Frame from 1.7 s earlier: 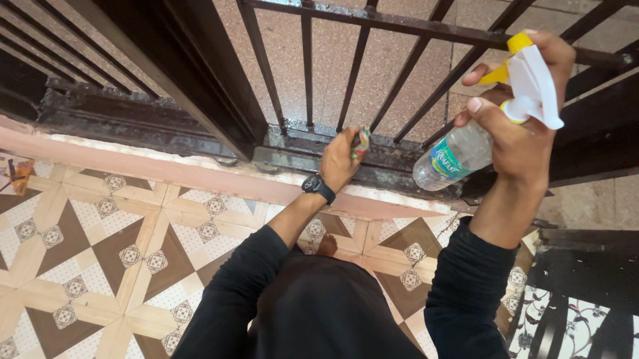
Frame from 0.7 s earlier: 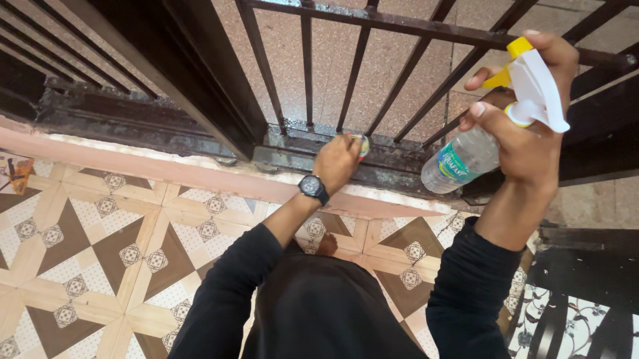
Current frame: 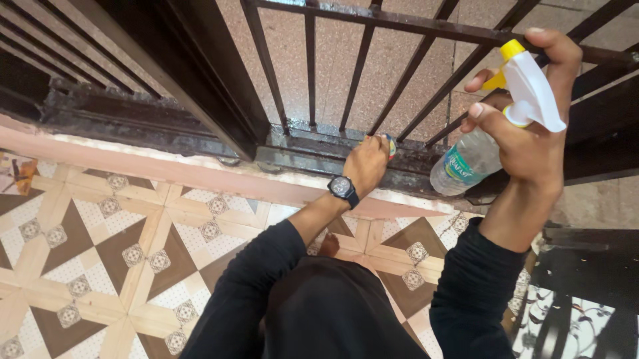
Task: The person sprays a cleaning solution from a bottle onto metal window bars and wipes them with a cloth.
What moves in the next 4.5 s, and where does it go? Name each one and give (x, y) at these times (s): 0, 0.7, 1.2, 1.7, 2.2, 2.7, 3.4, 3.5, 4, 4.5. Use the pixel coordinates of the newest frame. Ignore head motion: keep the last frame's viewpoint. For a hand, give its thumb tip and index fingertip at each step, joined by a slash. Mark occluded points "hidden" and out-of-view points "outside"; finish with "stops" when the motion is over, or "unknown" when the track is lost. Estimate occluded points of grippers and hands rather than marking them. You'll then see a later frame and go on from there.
clear spray bottle with white and yellow trigger: (493, 138) (508, 183) (460, 211) (453, 194) (515, 161) (538, 136) (483, 137) (484, 134) (468, 138) (476, 151)
multicolored cloth: (387, 147) (403, 144) (415, 154) (428, 150) (430, 153) (423, 146) (395, 153) (390, 150) (356, 160) (345, 124)
left hand: (381, 153)/(383, 141) (397, 152)/(397, 142) (410, 164)/(417, 145) (428, 161)/(431, 147) (422, 161)/(429, 149) (417, 157)/(420, 142) (386, 158)/(396, 143) (380, 158)/(390, 142) (349, 170)/(356, 154) (341, 132)/(337, 114)
right hand: (475, 110)/(534, 49) (511, 151)/(560, 111) (470, 187)/(493, 166) (456, 169)/(474, 141) (512, 140)/(538, 94) (523, 98)/(552, 38) (480, 118)/(477, 77) (480, 118)/(481, 77) (462, 126)/(475, 87) (472, 129)/(483, 98)

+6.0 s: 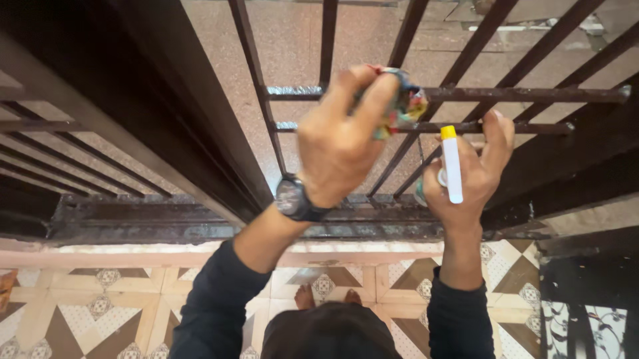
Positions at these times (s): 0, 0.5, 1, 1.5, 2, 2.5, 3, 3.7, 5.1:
clear spray bottle with white and yellow trigger: (446, 177) (447, 170) (454, 196) (428, 141) (433, 164) (440, 190) (423, 141) (448, 189) (442, 179)
multicolored cloth: (401, 102) (441, 91) (500, 75) (592, 63) (524, 68) (473, 78) (520, 100) (573, 106) (386, 104)
left hand: (398, 94)/(394, 66) (425, 96)/(428, 80) (505, 107)/(517, 76) (620, 93)/(617, 85) (533, 105)/(521, 105) (491, 113)/(485, 102) (620, 107)/(596, 107) (552, 129)/(555, 111) (369, 111)/(374, 85)
right hand: (443, 160)/(450, 132) (441, 158)/(449, 129) (418, 158)/(463, 121) (412, 156)/(445, 125) (418, 164)/(453, 130) (409, 162)/(444, 126) (405, 162)/(430, 137) (415, 171)/(447, 132) (439, 163)/(441, 139)

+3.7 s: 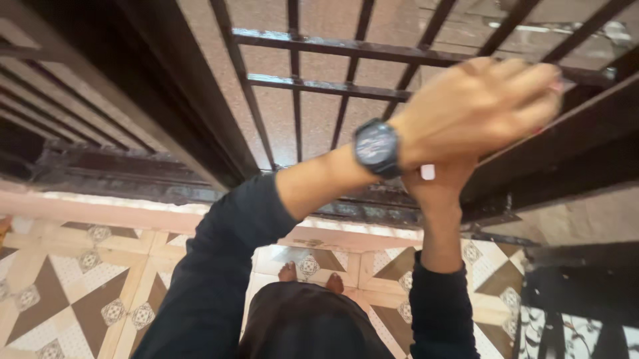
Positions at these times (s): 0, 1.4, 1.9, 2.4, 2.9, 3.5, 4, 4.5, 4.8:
clear spray bottle with white and yellow trigger: (427, 172) (423, 162) stops
multicolored cloth: (557, 90) (366, 65) (395, 69) (378, 73) (372, 61) (359, 67) (388, 73) (296, 72) (272, 70)
left hand: (534, 113)/(539, 94) (349, 72)/(354, 42) (376, 70)/(382, 55) (378, 53)/(369, 51) (355, 61)/(360, 54) (343, 63)/(350, 50) (378, 73)/(380, 56) (289, 59)/(293, 50) (262, 71)/(253, 32)
right hand: (398, 150)/(434, 113) (423, 145)/(427, 120) (425, 146)/(427, 121) (428, 146)/(432, 122) (426, 147)/(432, 120) (429, 146)/(431, 117) (430, 149)/(429, 121) (430, 145)/(429, 122) (428, 150)/(426, 126)

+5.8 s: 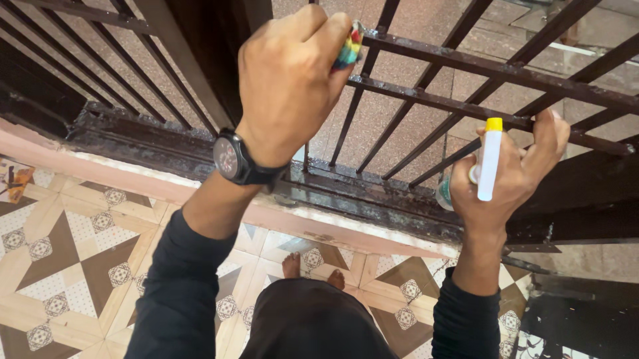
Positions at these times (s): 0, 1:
multicolored cloth: (348, 46) (362, 87)
left hand: (353, 43)/(342, 25) (350, 99)/(362, 76)

